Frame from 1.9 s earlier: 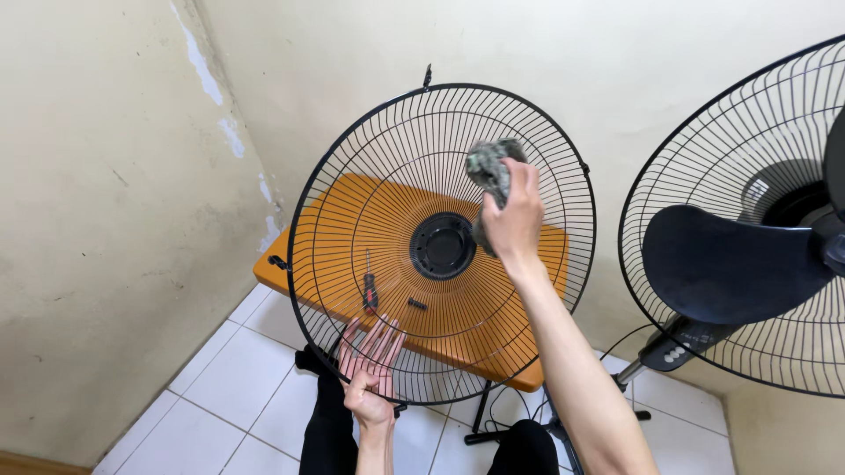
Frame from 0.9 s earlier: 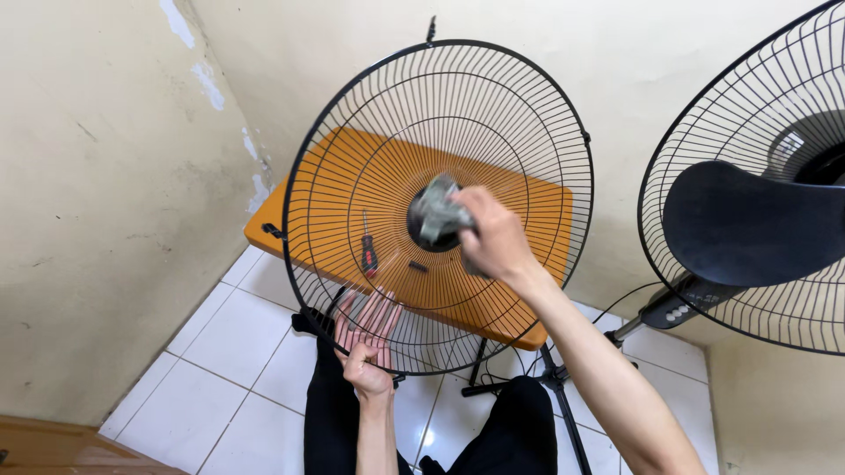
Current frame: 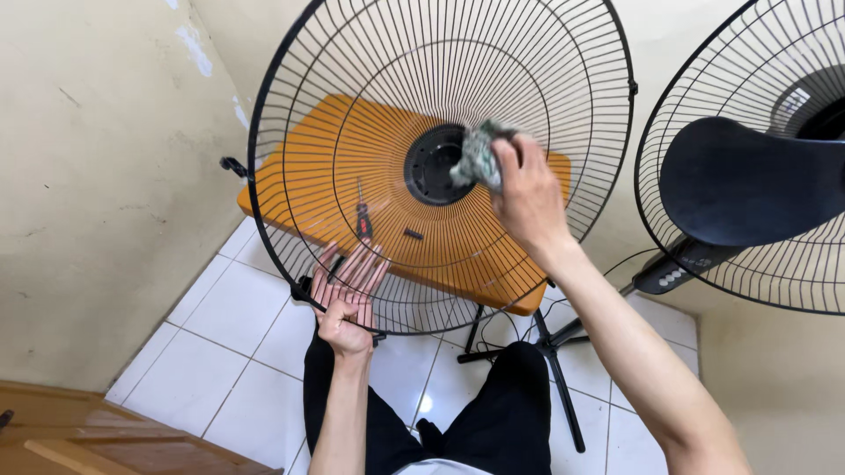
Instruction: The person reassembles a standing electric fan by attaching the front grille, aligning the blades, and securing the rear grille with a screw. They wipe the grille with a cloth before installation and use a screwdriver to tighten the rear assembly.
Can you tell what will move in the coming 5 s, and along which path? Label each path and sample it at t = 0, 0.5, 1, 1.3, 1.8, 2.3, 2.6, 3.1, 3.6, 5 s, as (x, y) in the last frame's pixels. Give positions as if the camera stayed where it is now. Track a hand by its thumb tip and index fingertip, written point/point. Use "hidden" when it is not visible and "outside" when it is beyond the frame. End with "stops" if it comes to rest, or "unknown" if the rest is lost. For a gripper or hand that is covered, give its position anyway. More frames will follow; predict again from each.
black wire front fan grille: (440, 158) (404, 153) (381, 212) (444, 172) (403, 141) (387, 167) (383, 189) (415, 209) (414, 218) (337, 137)
green-grey checked cloth: (481, 157) (501, 181) (461, 126) (523, 95) (625, 147) (363, 225) (464, 136) (533, 133) (441, 191) (428, 226)
left hand: (347, 305)/(332, 243) (327, 306)/(294, 253) (347, 308)/(331, 263) (400, 340)/(373, 257) (279, 239)/(293, 229) (295, 264)/(279, 242) (307, 272)/(292, 250) (330, 285)/(320, 258) (327, 292)/(319, 266) (234, 267)/(215, 240)
right hand: (500, 177)/(501, 142) (502, 191)/(507, 159) (428, 101)/(423, 81) (475, 85)/(523, 38) (583, 135)/(577, 102) (391, 244)/(360, 201) (470, 145)/(491, 87) (526, 115)/(532, 102) (452, 212)/(444, 165) (515, 180)/(488, 175)

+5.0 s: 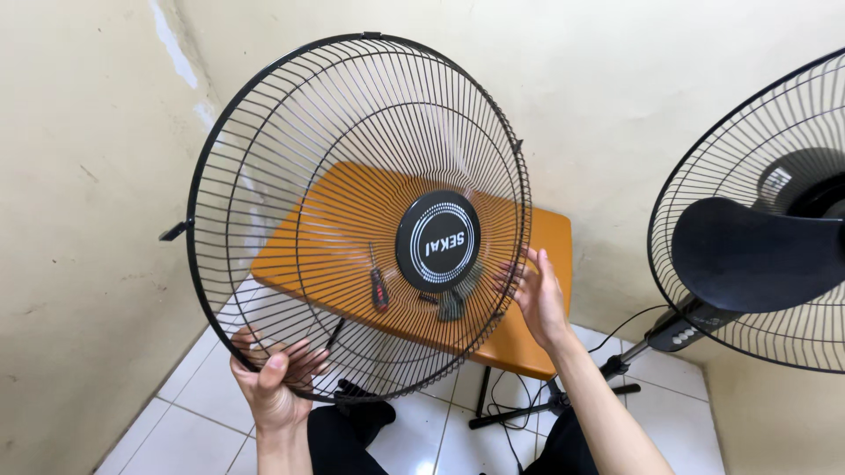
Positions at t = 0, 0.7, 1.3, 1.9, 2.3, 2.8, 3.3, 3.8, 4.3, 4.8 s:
black wire front fan grille: (376, 222) (549, 241) (727, 292) outside outside outside outside outside outside outside
left hand: (280, 354)/(258, 325) (327, 267)/(335, 234) (493, 223)/(453, 170) (690, 250)/(583, 162) (718, 279)/(633, 170) (797, 206)/(735, 135) outside/(812, 97) outside/(798, 77) outside/(768, 95) outside/(761, 85)
right hand: (543, 255)/(514, 249) (812, 385)/(782, 365) outside outside outside outside outside outside outside outside

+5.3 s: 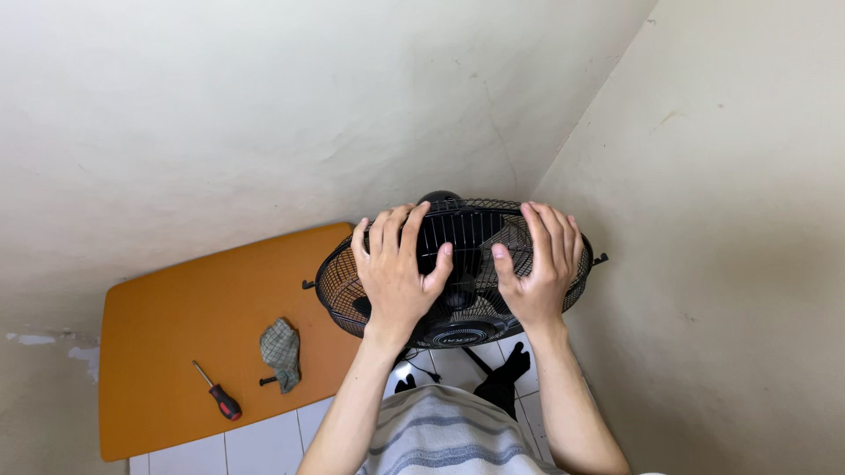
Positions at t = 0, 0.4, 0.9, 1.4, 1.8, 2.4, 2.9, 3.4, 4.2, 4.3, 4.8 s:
black wire front fan grille: (458, 290) (451, 282) (456, 307) (459, 305) (459, 306) (459, 307) (470, 322) (471, 317) (477, 302) (479, 300) (500, 297)
black standing fan: (452, 257) (442, 249) (443, 268) (451, 264) (446, 265) (447, 267) (453, 280) (451, 275) (462, 264) (463, 263) (478, 259)
left hand: (448, 241)/(423, 203) (440, 259)/(415, 234) (441, 297)/(425, 272) (447, 297)/(432, 272) (438, 295)/(420, 270) (573, 275)/(561, 238) (609, 294)/(587, 270) (603, 279)/(586, 278) (602, 288)/(586, 283) (601, 287)/(586, 281) (602, 294)/(588, 285)
right hand: (493, 240)/(524, 203) (487, 269)/(518, 240) (495, 302)/(523, 271) (482, 284)/(492, 272) (490, 296)/(528, 255) (544, 311)/(584, 250) (589, 292)/(583, 273) (603, 280)/(574, 275) (607, 264)/(568, 272) (602, 288)/(582, 291) (612, 266)/(608, 287)

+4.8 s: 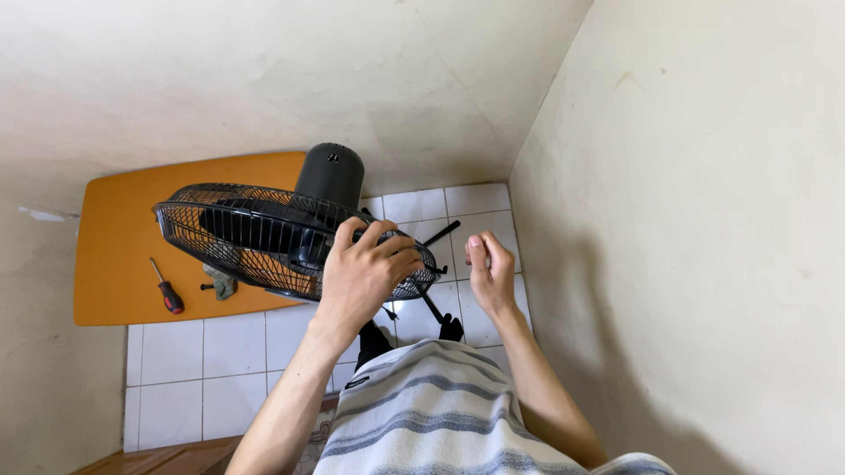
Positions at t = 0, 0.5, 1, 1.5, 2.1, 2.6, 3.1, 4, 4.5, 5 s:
black wire front fan grille: (288, 256) (289, 258) (297, 267) (292, 266) (289, 280) (290, 279) (307, 272) stops
black standing fan: (317, 212) (316, 215) (323, 225) (319, 222) (313, 233) (315, 233) (320, 227) (319, 233) (314, 228) (301, 229)
left hand: (420, 267)/(409, 255) (409, 266)/(408, 261) (411, 272)/(412, 268) (408, 275)/(410, 272) (407, 279)/(408, 273) (410, 285)/(409, 275) (174, 201)/(187, 182) (196, 249)/(216, 228) (184, 242)/(205, 223) (195, 252)/(211, 230)
right hand: (470, 237)/(472, 259) (444, 256)/(459, 278) (443, 266)/(457, 288) (467, 235)/(450, 252) (447, 216)/(403, 248) (433, 221)/(394, 242) (417, 234)/(385, 246) (450, 227)/(404, 230) (476, 242)/(429, 225) (446, 225)/(426, 212)

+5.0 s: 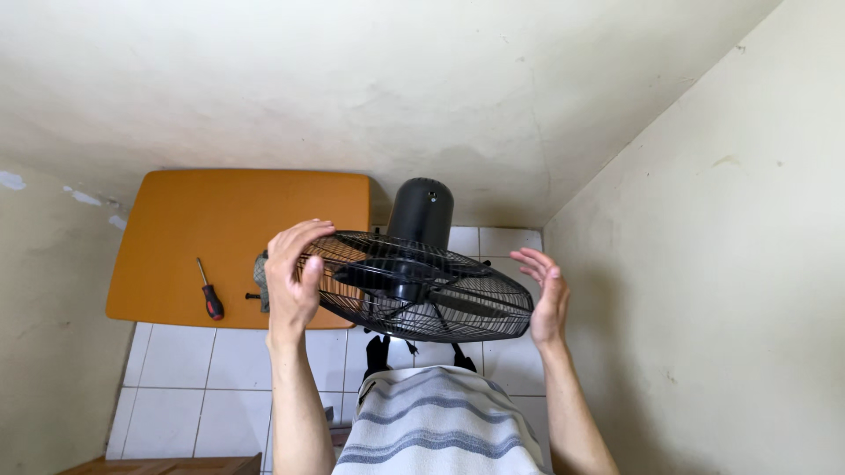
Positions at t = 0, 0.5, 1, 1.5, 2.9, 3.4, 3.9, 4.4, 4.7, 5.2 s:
black wire front fan grille: (415, 298) (407, 297) (396, 290) (422, 292) (413, 287) (420, 284) (438, 276) (417, 268) (415, 270) (417, 282)
black standing fan: (416, 248) (405, 246) (392, 239) (398, 232) (403, 231) (404, 228) (425, 225) (412, 218) (413, 220) (411, 231)
left hand: (323, 255)/(329, 233) (337, 257)/(338, 228) (330, 264)/(339, 228) (353, 265)/(358, 235) (301, 259)/(347, 246) (321, 251)/(353, 242) (299, 207)/(350, 216) (329, 198)/(376, 218) (317, 201)/(368, 221) (301, 233)/(328, 217)
right hand: (557, 269)/(525, 251) (536, 278)/(539, 262) (436, 247)/(459, 240) (359, 266)/(374, 246) (341, 246)/(364, 231) (338, 226)/(359, 221) (389, 208)/(410, 194) (488, 189)/(505, 193) (483, 190)/(493, 198) (585, 256)/(567, 231)

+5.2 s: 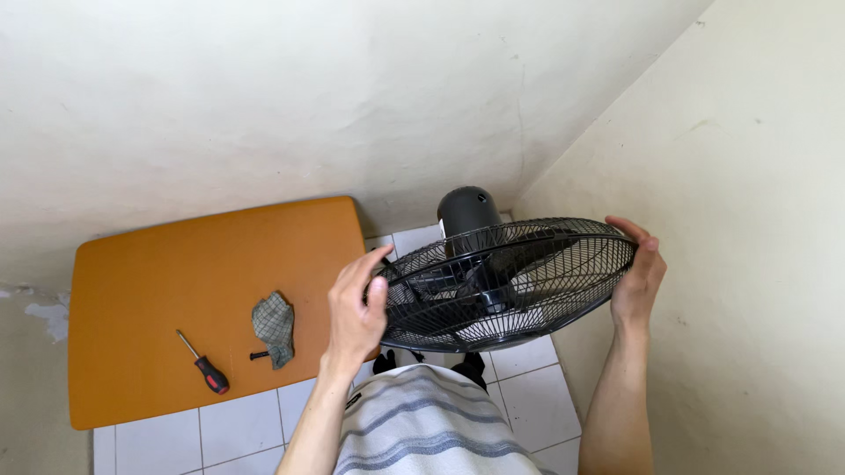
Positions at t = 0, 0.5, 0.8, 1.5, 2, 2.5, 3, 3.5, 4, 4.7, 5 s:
black wire front fan grille: (499, 297) (502, 299) (497, 303) (491, 311) (488, 300) (476, 300) stops
black standing fan: (481, 248) (482, 250) (479, 253) (471, 250) (468, 242) (468, 246) (469, 245) (469, 244) (469, 243) (458, 238) (457, 238)
left hand: (374, 274)/(385, 251) (382, 287)/(391, 267) (374, 291)/(387, 266) (498, 275)/(487, 249) (485, 255)/(478, 236) (455, 236)/(451, 224) (456, 238)/(454, 228) (455, 239)/(454, 229) (470, 251)/(463, 229) (530, 259)/(514, 234) (529, 256)/(512, 234)
right hand: (664, 237)/(619, 218) (649, 246)/(616, 233) (636, 261)/(613, 243) (521, 261)/(519, 251) (526, 245)/(518, 236) (614, 252)/(587, 247) (624, 257)/(590, 252) (631, 267)/(606, 262) (631, 268)/(603, 259) (630, 262)/(604, 256) (638, 271)/(608, 258)

